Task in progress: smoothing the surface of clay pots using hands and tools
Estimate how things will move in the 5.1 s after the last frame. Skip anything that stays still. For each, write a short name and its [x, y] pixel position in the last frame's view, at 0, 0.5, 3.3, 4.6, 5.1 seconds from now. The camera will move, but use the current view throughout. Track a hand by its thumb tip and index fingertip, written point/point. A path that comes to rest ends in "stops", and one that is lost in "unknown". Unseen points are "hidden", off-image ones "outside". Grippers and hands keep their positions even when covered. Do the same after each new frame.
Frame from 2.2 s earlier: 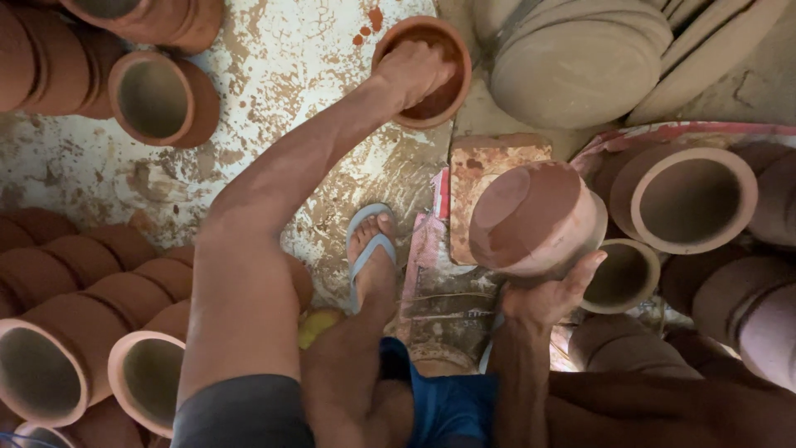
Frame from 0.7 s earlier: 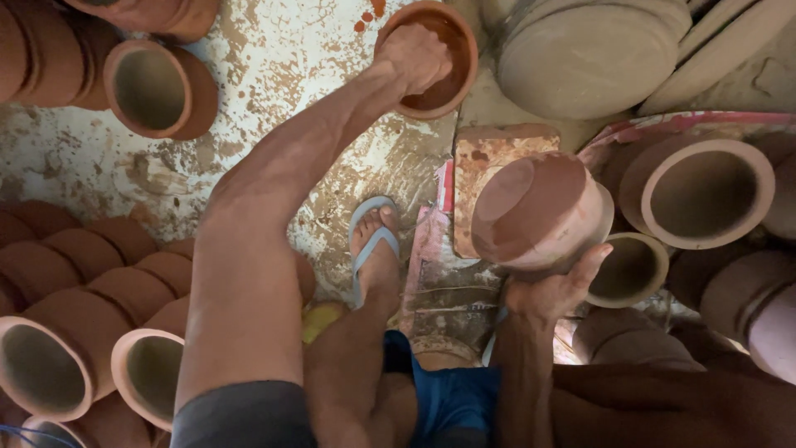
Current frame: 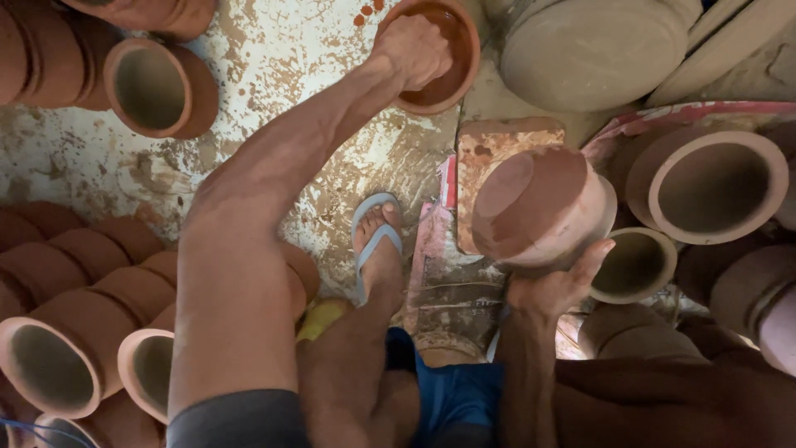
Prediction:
clay pot partly coated in red slip: [544, 208] [541, 208] [543, 149] stops
left hand: [415, 65]/[409, 68] [424, 67]/[411, 70] outside [378, 6]/[377, 5] unknown
right hand: [612, 249]/[583, 200] [611, 248]/[584, 198] [606, 176]/[576, 148] stops

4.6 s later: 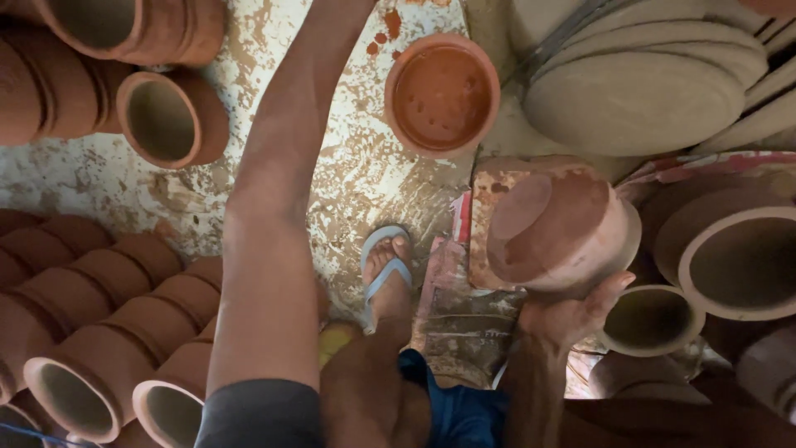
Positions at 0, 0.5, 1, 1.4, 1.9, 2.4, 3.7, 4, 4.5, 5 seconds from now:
clay pot partly coated in red slip: [562, 231] [566, 231] [561, 233] [551, 240] [538, 232] [537, 235] [554, 237] [563, 235] [640, 367] [660, 414]
orange slip-soaked cloth: hidden hidden hidden hidden [361, 8] [353, 22] outside [389, 46] outside outside
right hand: [633, 281]/[609, 225] [637, 283]/[608, 226] [587, 286]/[618, 261] [619, 291]/[608, 240] [602, 281]/[596, 237] [603, 285]/[593, 228] [629, 299]/[615, 232] [630, 312]/[625, 246] outside/[733, 355] outside/[745, 406]

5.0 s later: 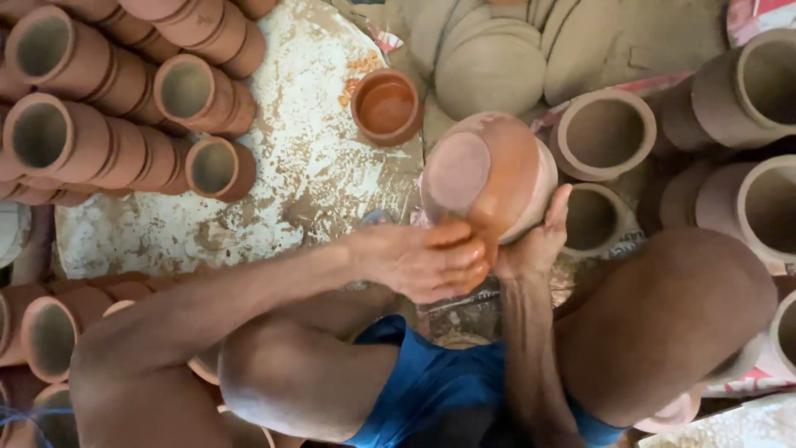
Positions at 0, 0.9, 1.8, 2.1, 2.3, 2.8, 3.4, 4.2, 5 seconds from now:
clay pot partly coated in red slip: [489, 178] [491, 185] [498, 185] [505, 172] [545, 167] [545, 175] [499, 175] [505, 137] [533, 142]
orange slip-soaked cloth: [470, 253] [472, 238] [527, 143] [447, 114] [465, 164] [455, 126] [504, 133] [342, 191] [445, 169]
left hand: [457, 274]/[491, 258] [460, 261]/[479, 260] [524, 169]/[549, 157] [458, 129]/[469, 108] [465, 214]/[479, 195] [472, 120]/[477, 91] [508, 157]/[522, 130] [366, 216]/[352, 188] [451, 204]/[470, 177]
right hand: [573, 190]/[524, 160] [572, 188]/[534, 158] [583, 201]/[553, 161] [583, 196]/[544, 150] [570, 188]/[530, 143] [509, 189]/[471, 152] [481, 210]/[443, 177] [512, 237]/[473, 205] [563, 251]/[525, 216]

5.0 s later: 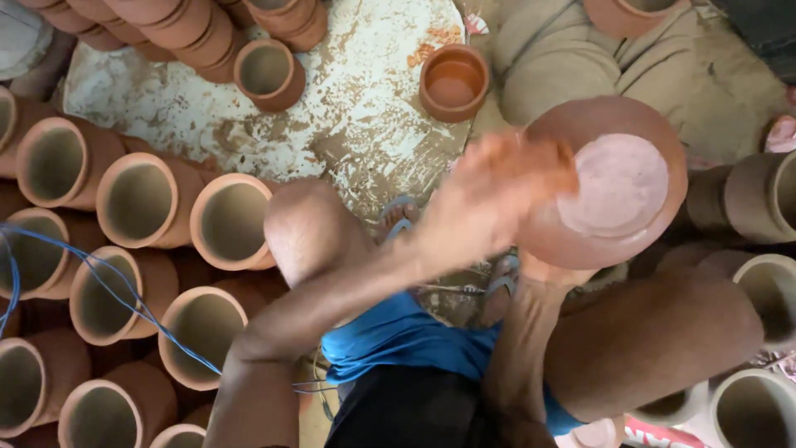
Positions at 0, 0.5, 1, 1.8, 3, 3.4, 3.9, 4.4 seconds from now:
clay pot partly coated in red slip: [597, 182] [562, 184] [572, 188] [549, 192] [549, 202] [567, 199] [566, 197] [556, 210]
orange slip-soaked cloth: [545, 169] [573, 200] [553, 168] [574, 199] [503, 208] [530, 208] [527, 201] [533, 180]
left hand: [533, 203]/[570, 183] [551, 217]/[590, 210] [548, 194]/[575, 181] [551, 227]/[573, 221] [510, 237]/[532, 221] [512, 214]/[541, 210] [513, 229]/[529, 221] [520, 220]/[552, 211]
right hand: [585, 290]/[562, 246] [589, 299]/[568, 254] [580, 294]/[561, 250] [575, 280]/[560, 239] [634, 239]/[612, 177] [631, 237]/[610, 183] [608, 240]/[594, 196] [605, 232]/[590, 190]

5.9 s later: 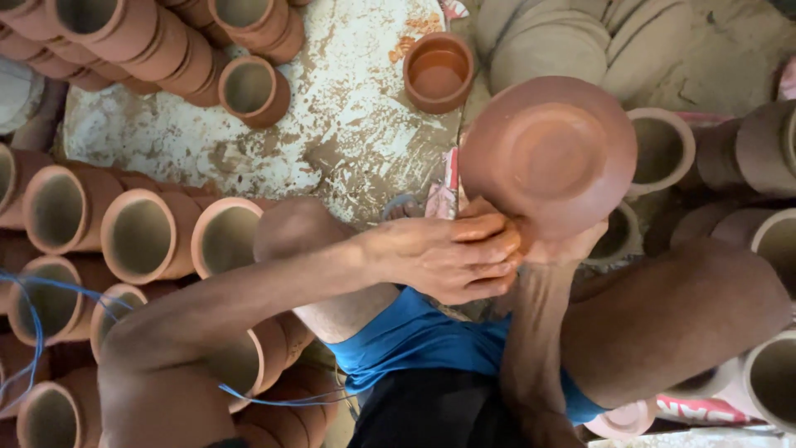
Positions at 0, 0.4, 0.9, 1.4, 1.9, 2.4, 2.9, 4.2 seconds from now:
clay pot partly coated in red slip: [547, 158] [512, 162] [535, 156] [517, 168] [550, 164] [564, 173] [547, 175] [526, 180]
orange slip-soaked cloth: [495, 233] [566, 126] [483, 197] [547, 115] [546, 152] [519, 159] [443, 81] [539, 124]
left hand: [486, 273]/[516, 263] [538, 155]/[575, 148] [481, 230]/[498, 217] [551, 145]/[568, 127] [515, 167]/[546, 156] [514, 197]/[534, 175] [448, 71]/[473, 59] [526, 167]/[552, 136]
right hand: [603, 174]/[567, 134] [603, 169]/[562, 136] [599, 187]/[567, 148] [607, 185]/[583, 142] [599, 182]/[577, 141] [571, 231]/[556, 200] [583, 242]/[567, 210] [577, 241]/[561, 212]

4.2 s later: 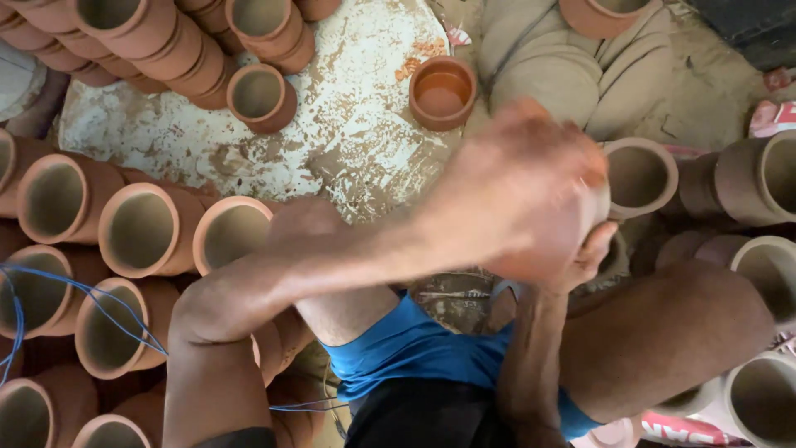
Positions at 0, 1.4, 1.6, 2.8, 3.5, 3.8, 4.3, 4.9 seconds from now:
clay pot partly coated in red slip: [537, 205] [530, 187] [529, 187] [536, 195] [531, 176] [523, 177] [519, 175] [534, 159]
orange slip-soaked cloth: [575, 156] [528, 228] [579, 170] [466, 115] [465, 87] [460, 92] [457, 83] [493, 82]
left hand: [557, 193]/[588, 167] [527, 245]/[538, 229] [552, 217]/[588, 211] [485, 105]/[492, 98] [465, 89]/[470, 73] [458, 97]/[468, 84] [455, 86]/[461, 72] [495, 80]/[511, 65]
right hand: [584, 268]/[569, 239] [559, 261]/[548, 243] [594, 207]/[578, 192] [615, 202]/[582, 172] [579, 167]/[551, 163] [570, 167]/[546, 163] [572, 163]/[540, 156] [613, 154]/[543, 140]

